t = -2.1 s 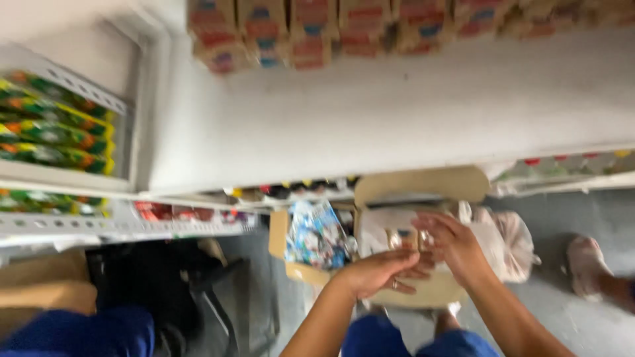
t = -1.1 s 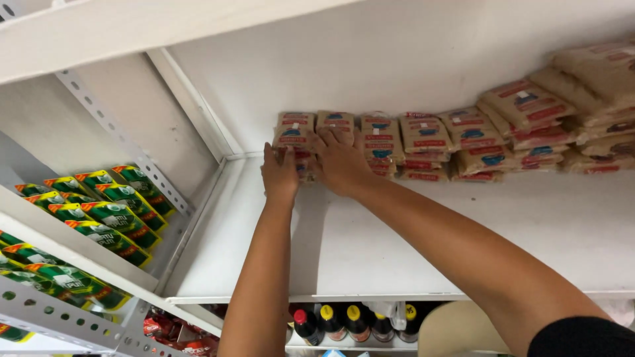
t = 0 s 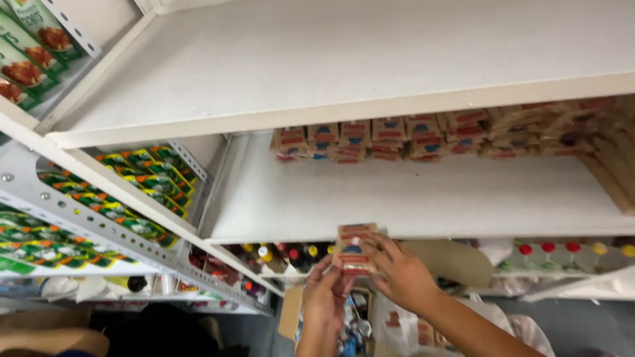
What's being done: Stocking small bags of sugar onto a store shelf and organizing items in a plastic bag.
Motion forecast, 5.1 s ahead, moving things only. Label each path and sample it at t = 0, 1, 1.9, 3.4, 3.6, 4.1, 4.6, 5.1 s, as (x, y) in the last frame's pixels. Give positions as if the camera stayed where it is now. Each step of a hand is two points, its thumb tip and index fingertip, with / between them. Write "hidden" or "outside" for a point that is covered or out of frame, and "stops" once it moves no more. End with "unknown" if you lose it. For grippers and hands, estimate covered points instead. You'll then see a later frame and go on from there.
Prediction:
small brown sugar packet: (356, 248) outside outside (474, 339) (473, 339) (473, 350) (468, 346) (468, 346)
open white plastic bag: (412, 325) (412, 325) (412, 325) (412, 325) (412, 325) (412, 325) (461, 331) (469, 338)
left hand: (335, 264)/(329, 254) outside (435, 350)/outside (464, 353)/(453, 340) outside/(455, 343) (473, 355)/(465, 339) (425, 313)/(417, 310) (412, 330)/(404, 325)
right hand: (372, 276)/(362, 245) outside/(498, 352) outside (479, 348)/(475, 345) (478, 347)/(478, 339) (480, 350)/(483, 344) (481, 323)/(485, 306) (517, 342)/(529, 326)

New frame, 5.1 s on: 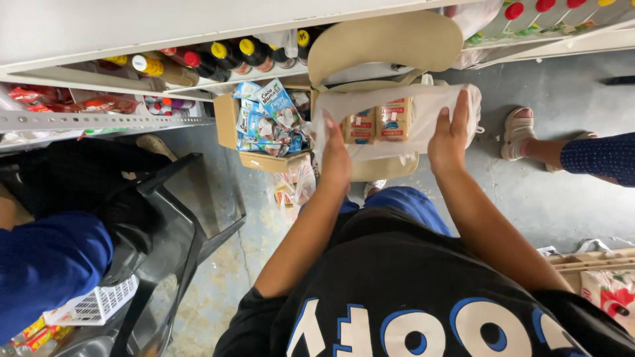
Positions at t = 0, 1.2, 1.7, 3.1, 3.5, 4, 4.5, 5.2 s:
small brown sugar packet: hidden hidden hidden outside outside outside (313, 73) (353, 130)
open white plastic bag: (392, 121) (355, 113) stops
left hand: (328, 121)/(323, 112) (334, 127)/(351, 128) (304, 99)/(333, 95) outside outside outside (268, 103)/(269, 70) (340, 157)/(339, 138)
right hand: (444, 110)/(463, 90) (361, 149)/(354, 144) (355, 104)/(346, 96) outside outside outside (366, 85)/(353, 56) (416, 127)/(388, 126)

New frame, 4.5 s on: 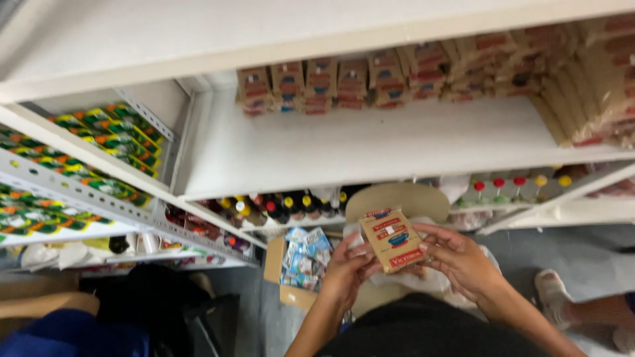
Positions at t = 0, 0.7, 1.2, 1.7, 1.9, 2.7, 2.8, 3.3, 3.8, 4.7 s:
small brown sugar packet: (392, 239) (422, 276) (427, 285) (418, 285) (414, 290) (433, 280) (429, 282) (421, 267) (396, 255) (399, 260)
open white plastic bag: (417, 264) (417, 264) (417, 264) (417, 264) (417, 264) (417, 264) (417, 264) (419, 244) (412, 234) (411, 230)
left hand: (364, 255)/(362, 238) (414, 293)/(411, 281) (415, 286)/(419, 290) (399, 274)/(405, 278) (394, 278)/(403, 283) (424, 298)/(422, 296) (426, 291)/(419, 294) (414, 283)/(404, 266) (383, 287)/(381, 283) (384, 283)/(385, 277)
right hand: (427, 246)/(416, 231) (464, 274)/(444, 275) (449, 298)/(442, 284) (425, 334)/(426, 274) (427, 344)/(415, 285) (455, 282)/(441, 273) (445, 284)/(436, 283) (428, 262)/(423, 264) (381, 262)/(379, 253) (387, 275)/(384, 271)

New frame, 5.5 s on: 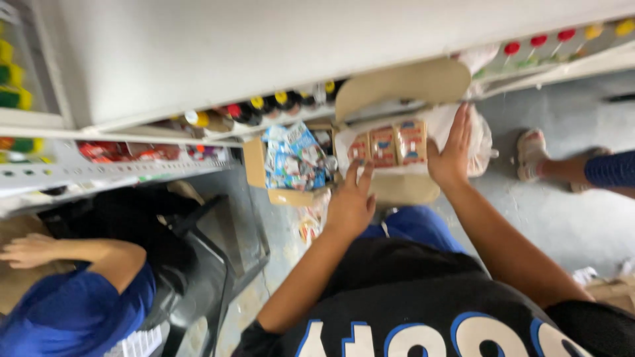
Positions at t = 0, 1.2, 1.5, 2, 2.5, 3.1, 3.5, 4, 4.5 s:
small brown sugar packet: hidden outside outside outside outside (361, 217) (384, 204) (407, 221) (398, 209)
left hand: (373, 197)/(369, 161) outside outside outside outside (353, 208)/(346, 179) (365, 231)/(364, 206) (355, 218)/(375, 208) (353, 211)/(364, 180)
right hand: (432, 138)/(469, 105) outside outside outside outside (404, 182)/(387, 165) (435, 167)/(418, 150) (438, 179)/(407, 170) (437, 195)/(428, 174)

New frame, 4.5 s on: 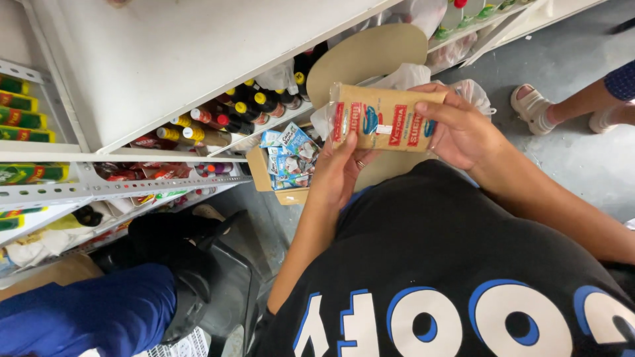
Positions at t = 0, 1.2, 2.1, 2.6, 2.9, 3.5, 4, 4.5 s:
small brown sugar packet: (385, 119) (404, 132) (378, 102) (381, 96) (382, 95) (375, 89) (372, 86) (350, 78)
left hand: (354, 141)/(359, 116) (395, 136)/(389, 143) (380, 126)/(387, 127) (378, 121)/(380, 127) (380, 117)/(381, 126) (358, 116)/(365, 114) (362, 107)/(356, 108) (355, 101)/(362, 98)
right hand: (422, 109)/(411, 95) (412, 124)/(399, 125) (385, 121)/(384, 108) (394, 121)/(392, 113) (389, 126)/(400, 108) (377, 126)/(362, 116) (379, 133)/(363, 116) (353, 132)/(350, 127)

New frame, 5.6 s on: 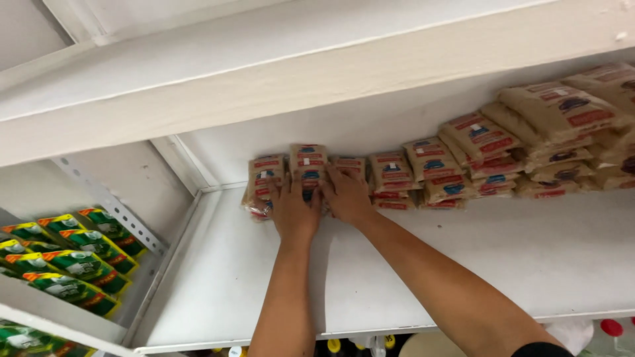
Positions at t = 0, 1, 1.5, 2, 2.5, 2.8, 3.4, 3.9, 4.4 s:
small brown sugar packet: (309, 162) outside outside outside outside outside outside outside outside
left hand: (320, 193)/(295, 171) outside outside outside outside outside outside outside outside
right hand: (319, 182)/(329, 162) outside/(448, 340) outside outside outside outside outside outside outside

